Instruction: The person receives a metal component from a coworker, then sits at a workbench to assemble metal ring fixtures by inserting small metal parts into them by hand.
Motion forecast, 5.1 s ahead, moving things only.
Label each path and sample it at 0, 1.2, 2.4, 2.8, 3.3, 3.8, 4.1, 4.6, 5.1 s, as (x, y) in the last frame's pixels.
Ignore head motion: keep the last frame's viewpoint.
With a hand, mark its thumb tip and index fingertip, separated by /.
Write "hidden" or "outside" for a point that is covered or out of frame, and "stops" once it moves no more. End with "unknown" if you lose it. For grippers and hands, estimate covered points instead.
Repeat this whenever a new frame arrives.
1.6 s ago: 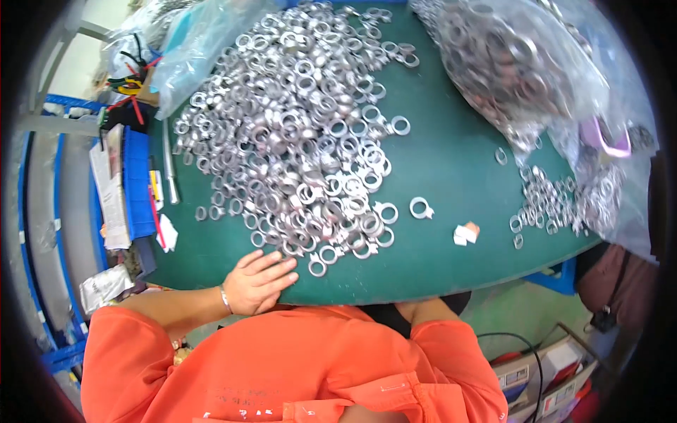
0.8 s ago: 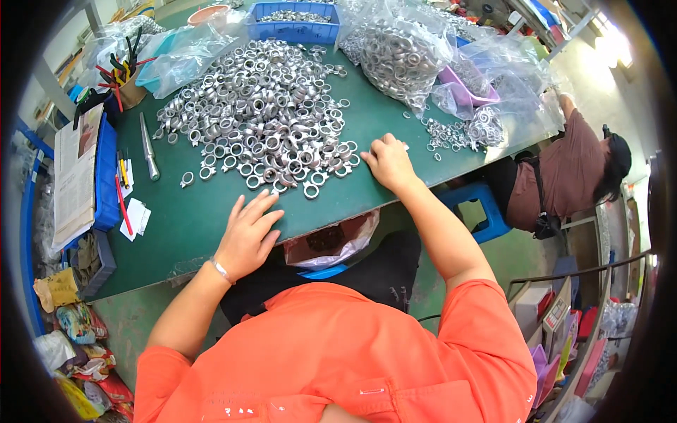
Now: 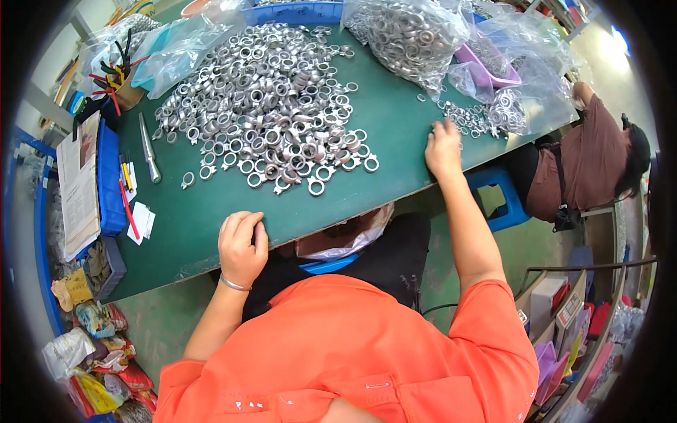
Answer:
silver metal ring: (371, 164) (343, 216) (344, 236) (345, 235) hidden hidden hidden hidden hidden
silver metal ring: (316, 187) (316, 187) (316, 187) (316, 187) (314, 188) (322, 217) (327, 228) hidden hidden
silver metal ring: (324, 173) (324, 173) (324, 173) (324, 173) (324, 173) (324, 173) (324, 173) (325, 174) (332, 214)
left hand: (258, 225)/(258, 217) (325, 220)/(332, 217) (330, 240)/(333, 230) (329, 242)/(333, 235) (304, 215)/(305, 206) (320, 230)/(319, 223) (324, 240)/(325, 233) (289, 194)/(279, 168) (331, 229)/(330, 221)
right hand: (431, 134)/(433, 122) (342, 222)/(358, 209) (350, 232)/(340, 222) (350, 234)/(343, 224) (319, 199)/(324, 192) (334, 220)/(330, 213) (333, 221)/(322, 217) (331, 196)/(330, 189) (343, 226)/(342, 214)

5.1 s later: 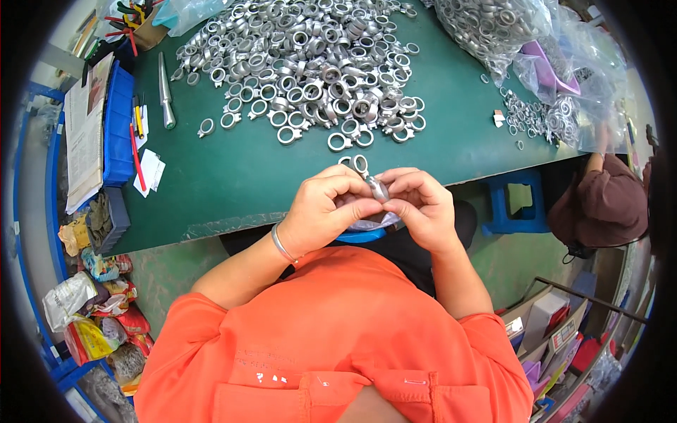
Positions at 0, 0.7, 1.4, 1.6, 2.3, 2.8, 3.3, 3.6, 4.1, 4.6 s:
silver metal ring: (378, 190) (386, 210) hidden hidden hidden hidden hidden hidden hidden hidden
silver metal ring: (361, 164) (361, 164) (358, 189) (360, 194) hidden hidden hidden hidden hidden hidden
silver metal ring: (346, 163) (346, 163) (346, 163) (346, 163) (346, 163) (346, 163) (346, 163) (346, 163) (353, 170) (360, 176)
silver metal ring: hidden hidden hidden hidden hidden (366, 168) (365, 182) (374, 212) hidden hidden
left hand: (371, 206)/(372, 196) (342, 202)/(342, 195) (354, 206)/(350, 197) (350, 208)/(351, 203) (333, 170)/(334, 156) (361, 180)/(365, 172) (356, 196)/(361, 191) (326, 182)/(329, 179) (337, 182)/(342, 173) (348, 187)/(347, 184)
right hand: (385, 204)/(387, 191) (384, 231)/(380, 218) (365, 200)/(370, 174) (361, 209)/(376, 182) (376, 169)/(371, 156) (370, 183)/(371, 168) (368, 197)/(367, 172) (382, 225)/(376, 216) (357, 168)/(367, 158) (348, 196)/(350, 168)

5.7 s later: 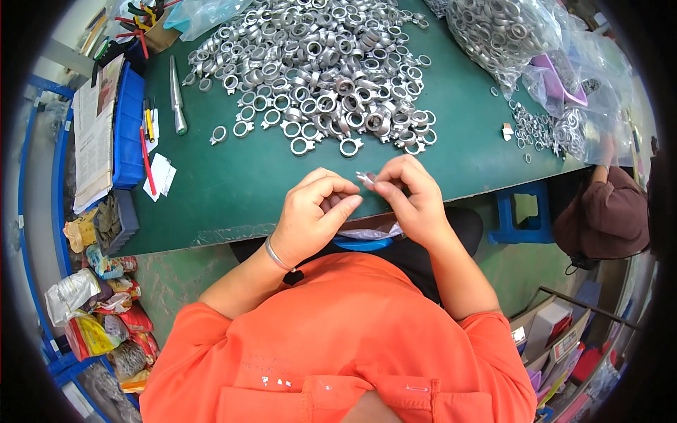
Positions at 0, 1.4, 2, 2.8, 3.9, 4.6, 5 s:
silver metal ring: (349, 147) (349, 147) (349, 147) (349, 147) (362, 181) (369, 195) (385, 207)
silver metal ring: hidden (388, 192) (389, 225) hidden hidden hidden hidden
silver metal ring: hidden (411, 146) (411, 146) (390, 202) hidden hidden hidden
left hand: (352, 199)/(353, 191) (382, 209)/(382, 198) (342, 211)/(346, 212) (367, 211)/(372, 201) (360, 187)/(360, 175) (368, 206)/(362, 186) (371, 221)/(368, 200)
right hand: (376, 189)/(380, 183) (392, 206)/(397, 199) (393, 241)/(391, 234) (395, 209)/(397, 194) (395, 204)/(392, 197) (389, 224)/(393, 213) (386, 214)/(386, 202)

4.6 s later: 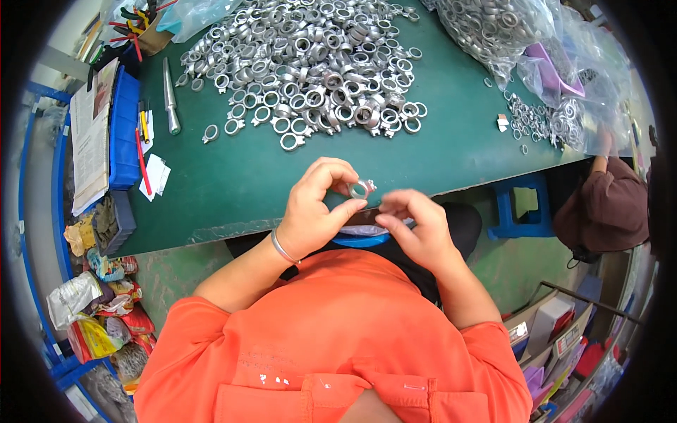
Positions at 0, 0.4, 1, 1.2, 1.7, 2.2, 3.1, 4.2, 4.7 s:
silver metal ring: (360, 189) (376, 201) hidden hidden hidden hidden hidden hidden hidden
silver metal ring: hidden hidden hidden (405, 140) (401, 180) (390, 217) hidden hidden hidden
silver metal ring: hidden hidden hidden hidden (406, 151) (406, 151) (387, 208) hidden hidden
silver metal ring: hidden hidden hidden hidden (396, 132) (396, 132) (396, 132) (395, 194) hidden
left hand: (360, 201)/(352, 180) (363, 215)/(359, 194) (395, 177)/(405, 147) (385, 138)/(395, 106) (386, 202)/(381, 175) (357, 205)/(362, 199) (380, 221)/(383, 212) (380, 208)/(384, 195) (369, 224)/(372, 213)
right hand: (382, 219)/(386, 207) (378, 209)/(378, 196) (418, 126)/(417, 109) (406, 147)/(409, 137) (404, 191)/(407, 180) (394, 227)/(397, 221) (392, 210)/(393, 190) (399, 202)/(403, 187) (412, 147)/(415, 139)

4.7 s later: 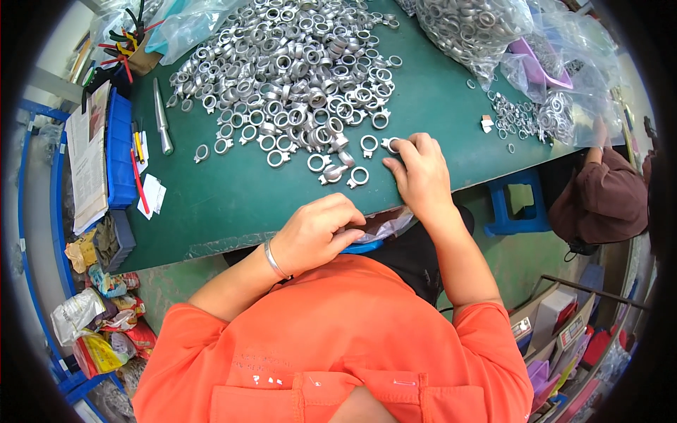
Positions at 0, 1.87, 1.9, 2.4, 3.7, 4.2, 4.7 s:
silver metal ring: (369, 144) (359, 207) (359, 208) (362, 237) hidden hidden hidden
silver metal ring: (332, 173) (332, 173) (332, 173) (332, 173) (332, 173) (369, 187) (368, 211)
left hand: (356, 233)/(359, 222) (355, 223)/(352, 215) (355, 226)/(352, 219) (331, 226)/(341, 226) (328, 184)/(324, 169) (350, 204)/(346, 190) (359, 229)/(364, 220)
right hand: (396, 156)/(398, 147) (373, 204)/(371, 192) (378, 198)/(377, 184) (370, 244)/(363, 231) (363, 184)/(364, 177) (370, 204)/(371, 195) (371, 221)/(379, 199)

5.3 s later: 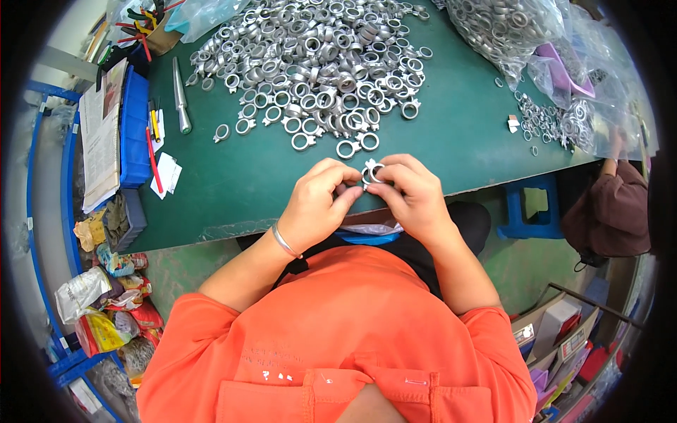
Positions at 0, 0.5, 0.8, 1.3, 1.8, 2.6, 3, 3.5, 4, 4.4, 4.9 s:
silver metal ring: (373, 172) (383, 202) hidden hidden hidden hidden hidden hidden hidden hidden hidden
silver metal ring: hidden (367, 177) (367, 177) (367, 183) (375, 212) hidden hidden hidden hidden hidden hidden
silver metal ring: hidden hidden hidden hidden hidden hidden (433, 145) (408, 188) (403, 215) hidden hidden
silver metal ring: hidden hidden hidden hidden hidden hidden (397, 157) (397, 157) (397, 157) (383, 152) (385, 189)
left hand: (354, 190)/(358, 179) (374, 213)/(375, 205) (353, 207)/(355, 204) (355, 200)/(351, 191) (365, 219)/(369, 216) (375, 186)/(366, 131) (368, 149)/(366, 116) (402, 202)/(401, 189) (394, 221)/(395, 211) (373, 202)/(372, 198) (378, 202)/(376, 192)
right hand: (374, 188)/(378, 177) (397, 189)/(388, 174) (389, 236)/(385, 225) (377, 192)/(377, 186) (379, 224)/(382, 214) (400, 162)/(389, 135) (436, 154)/(434, 129) (403, 200)/(409, 178) (406, 216)/(400, 197) (400, 169)/(389, 155) (388, 204)/(387, 195)

